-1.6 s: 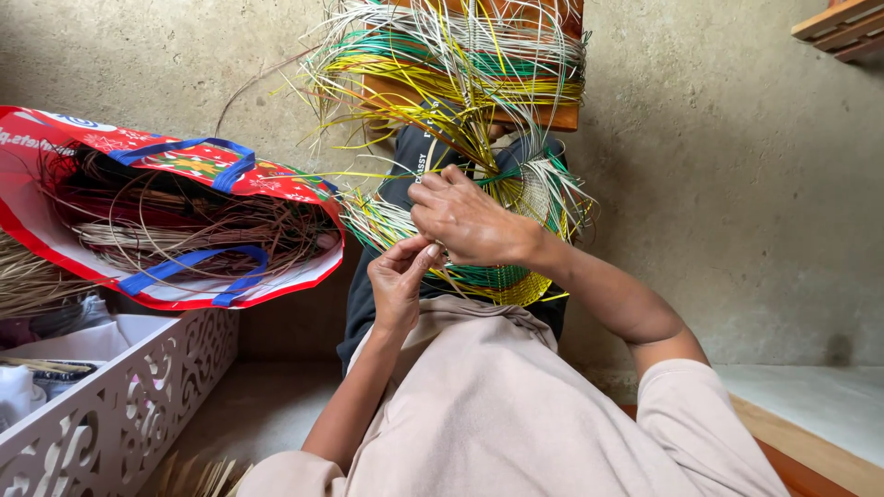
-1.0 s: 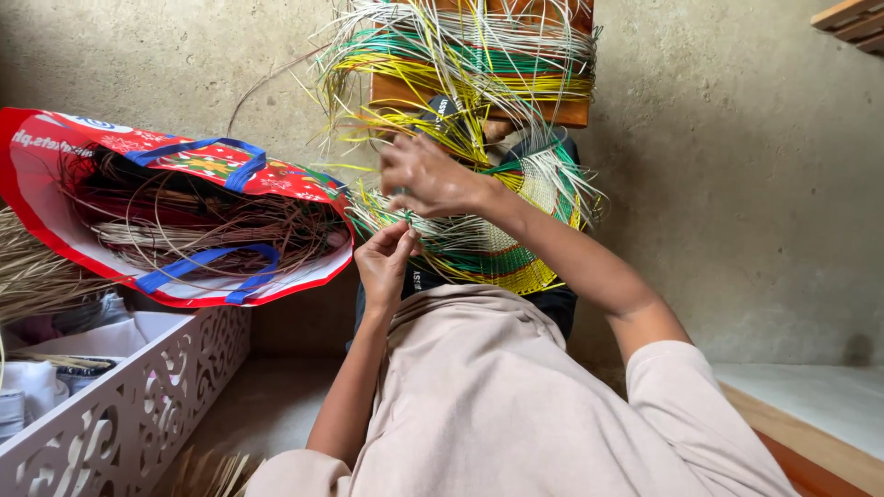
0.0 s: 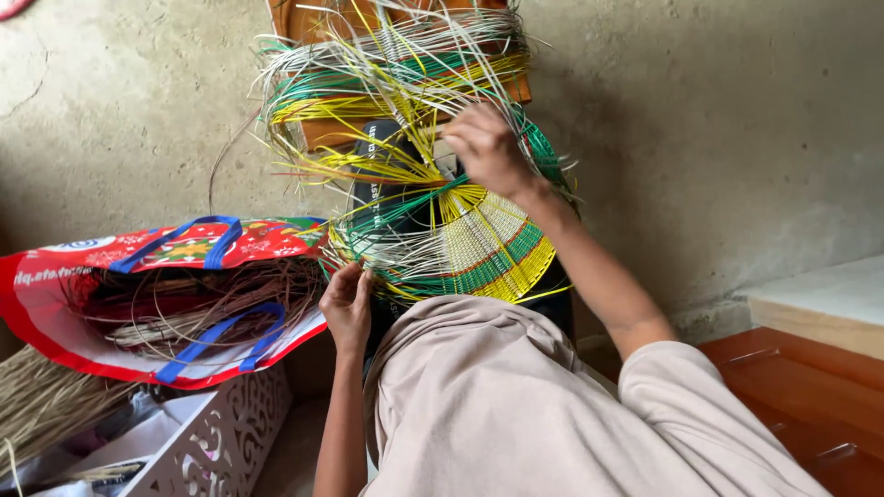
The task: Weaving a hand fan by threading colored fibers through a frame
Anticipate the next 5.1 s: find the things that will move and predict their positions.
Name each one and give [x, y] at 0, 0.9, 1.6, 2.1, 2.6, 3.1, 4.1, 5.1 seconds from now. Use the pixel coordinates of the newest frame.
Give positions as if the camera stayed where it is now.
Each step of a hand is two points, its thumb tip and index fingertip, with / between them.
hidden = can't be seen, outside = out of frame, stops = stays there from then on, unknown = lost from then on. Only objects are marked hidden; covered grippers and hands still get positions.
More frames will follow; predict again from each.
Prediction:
partly woven yellow, green and white fan: [456, 221] [469, 224] [483, 219] [489, 209] [465, 227] [462, 230] [459, 230] [454, 229]
left hand: [370, 273]/[360, 264] [368, 266]/[357, 257] [485, 133]/[470, 156] outside [462, 184]/[461, 180] [459, 187]/[461, 182] [460, 191]/[460, 188] [463, 186]/[457, 178]
right hand: [439, 140]/[440, 142] [566, 167]/[559, 157] [548, 150]/[546, 123] [545, 156]/[545, 134] [533, 171]/[527, 139] [507, 231]/[482, 216] [461, 163]/[481, 154] [477, 167]/[476, 171]

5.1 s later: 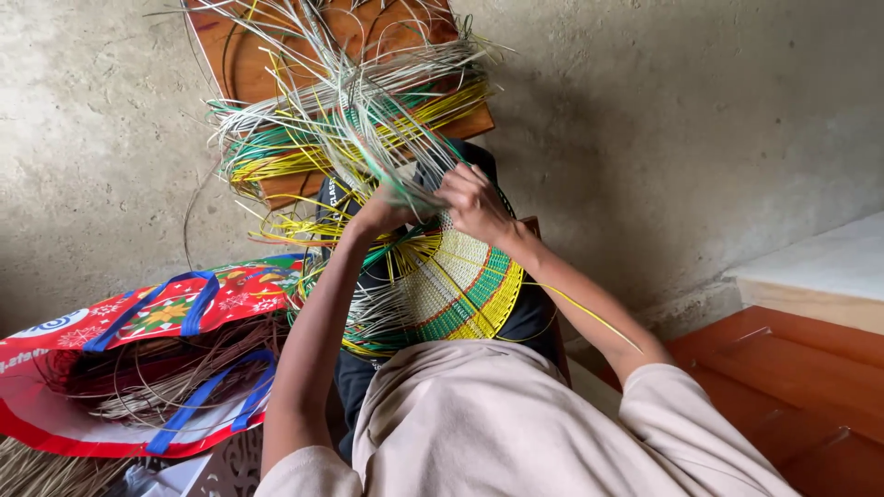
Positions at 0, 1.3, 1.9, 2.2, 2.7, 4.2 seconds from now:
left hand: [432, 215]/[427, 206] [445, 204]/[439, 196] [442, 201]/[437, 188] [445, 204]/[439, 199] [450, 201]/[446, 194] [454, 194]/[449, 177]
right hand: [443, 197]/[443, 201] [437, 201]/[448, 199] [439, 202]/[449, 199] [440, 185]/[457, 188] [438, 190]/[448, 187] [462, 169]/[476, 176]

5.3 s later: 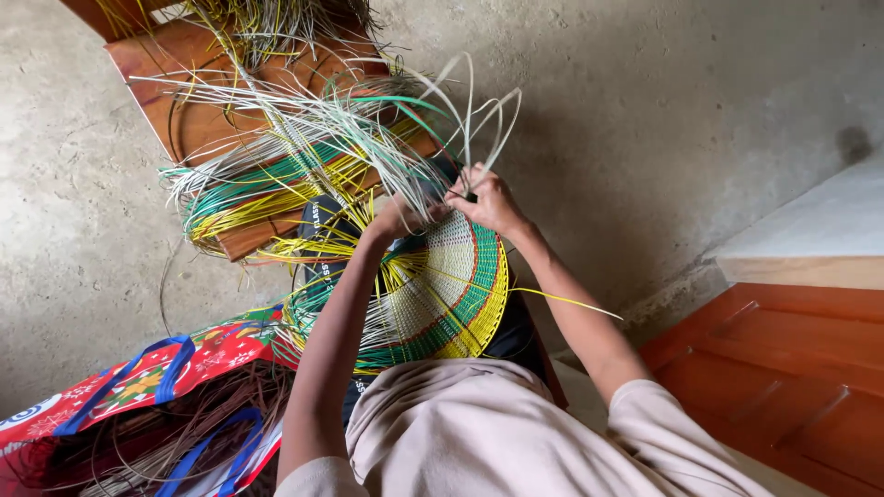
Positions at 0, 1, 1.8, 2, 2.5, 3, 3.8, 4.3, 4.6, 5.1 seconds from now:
left hand: [450, 211]/[445, 201] [444, 213]/[435, 203] [437, 206]/[431, 200] [443, 210]/[438, 204] [430, 202]/[423, 196] [435, 211]/[426, 209] [428, 205]/[424, 197] [436, 203]/[431, 199] [430, 207]/[425, 202] [441, 219]/[436, 205]
right hand: [447, 203]/[450, 200] [436, 200]/[441, 198] [441, 210]/[446, 209] [442, 214]/[447, 211] [427, 198]/[432, 193] [430, 199]/[434, 195] [437, 214]/[449, 211] [422, 184]/[430, 182] [435, 206]/[441, 203] [425, 186]/[432, 183]

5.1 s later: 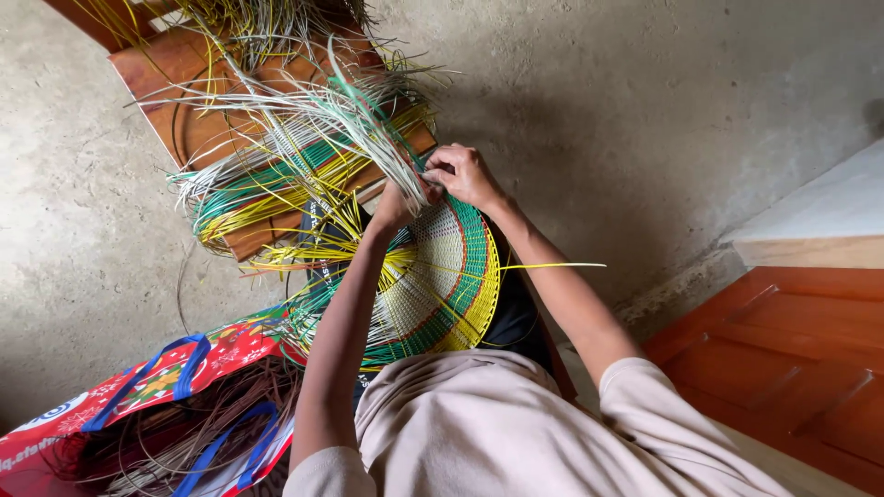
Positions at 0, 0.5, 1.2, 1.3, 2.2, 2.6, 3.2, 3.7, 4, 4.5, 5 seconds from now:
partly woven yellow, green and white fan: [406, 268] [407, 267] [413, 263] [414, 260] [404, 263] [406, 266] [403, 264] [395, 262] stops
left hand: [442, 210]/[436, 197] [440, 193]/[432, 180] [443, 193]/[439, 186] [443, 196]/[438, 189] [436, 177]/[426, 181] [431, 178]/[421, 176] [421, 181]/[410, 186] [392, 153]/[401, 158] [352, 118]/[355, 118] [214, 50]/[220, 72] [328, 129]/[288, 187]
right hand: [423, 178]/[430, 174] [436, 180]/[439, 178] [438, 165]/[436, 165] [433, 165]/[432, 162] [425, 169]/[426, 177] [395, 227]/[415, 159] [411, 169]/[412, 170] [427, 189]/[442, 214] [526, 228]/[523, 248] [557, 213]/[557, 257] [553, 217]/[547, 260]

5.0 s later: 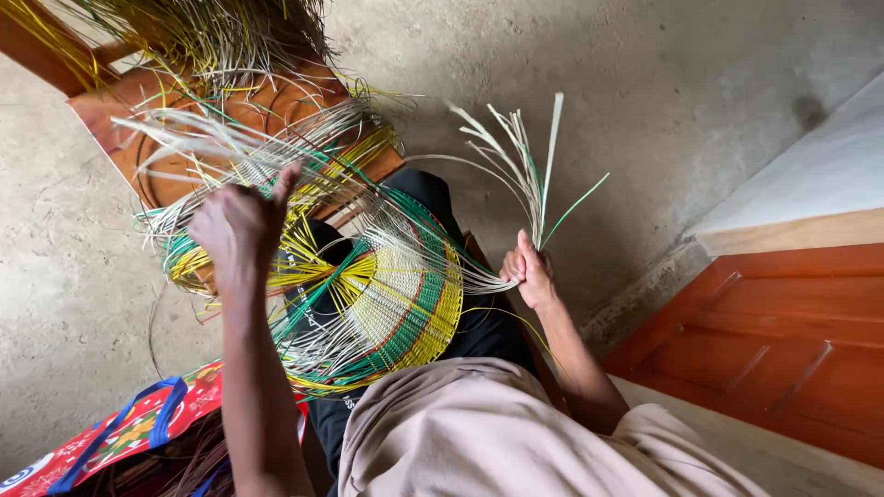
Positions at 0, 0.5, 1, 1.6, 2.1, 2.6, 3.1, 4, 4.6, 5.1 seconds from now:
partly woven yellow, green and white fan: [372, 291] [378, 291] [385, 300] [378, 297] [382, 292] [381, 288] [388, 294] [385, 299] [396, 309] [391, 329]
left hand: [298, 167]/[264, 226] [410, 218]/[408, 183] [408, 196]/[399, 198] [379, 187]/[370, 193] [402, 199]/[394, 191] [419, 226]/[419, 207] [418, 224]/[423, 210] [418, 223]/[410, 215] [413, 241]/[415, 233] [405, 270]/[404, 253]
right hand: [527, 231]/[525, 272] [542, 240]/[541, 267] [453, 204]/[443, 194] [426, 208]/[418, 214] [413, 176]/[417, 187] [483, 135]/[487, 141] [428, 176]/[432, 194] [427, 218]/[434, 226] [433, 191]/[429, 207] [458, 459]/[428, 456]

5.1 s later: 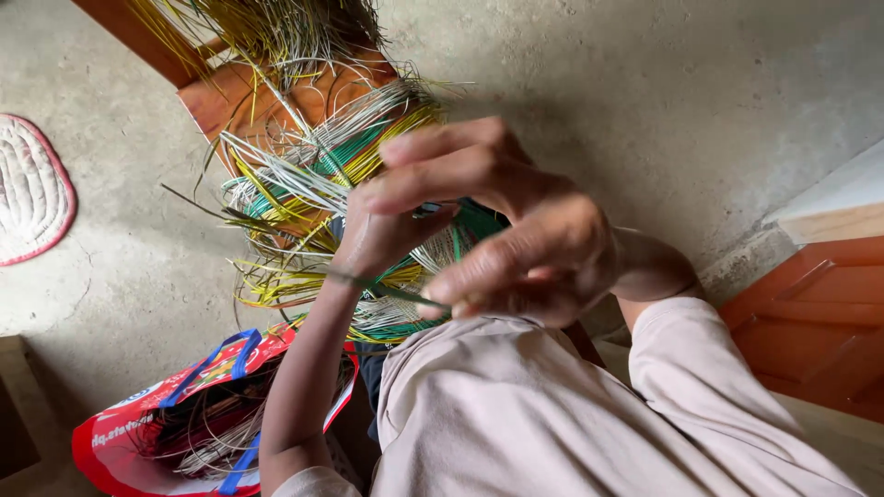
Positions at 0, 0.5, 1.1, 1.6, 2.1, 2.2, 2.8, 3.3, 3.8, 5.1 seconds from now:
partly woven yellow, green and white fan: [414, 262] [426, 268] [409, 324] [414, 311] [400, 322] [399, 333] [403, 316] [405, 308] [408, 308] [430, 256]
left hand: [430, 207]/[430, 191] [429, 216]/[416, 222] [378, 292]/[382, 284] [369, 286]/[358, 250] [370, 265]/[352, 262] [376, 270]/[370, 266] [388, 252]/[374, 252] [398, 244]/[382, 221] [403, 240]/[400, 236] [424, 210]/[425, 213]
right hand: [448, 302]/[421, 297] [445, 208]/[466, 229] [368, 237]/[372, 261] [357, 485]/[344, 455] [371, 235]/[378, 245] [351, 215]/[363, 230] [348, 233]/[379, 230] [345, 157]/[358, 178] [387, 201]/[386, 201] [457, 162]/[458, 162]

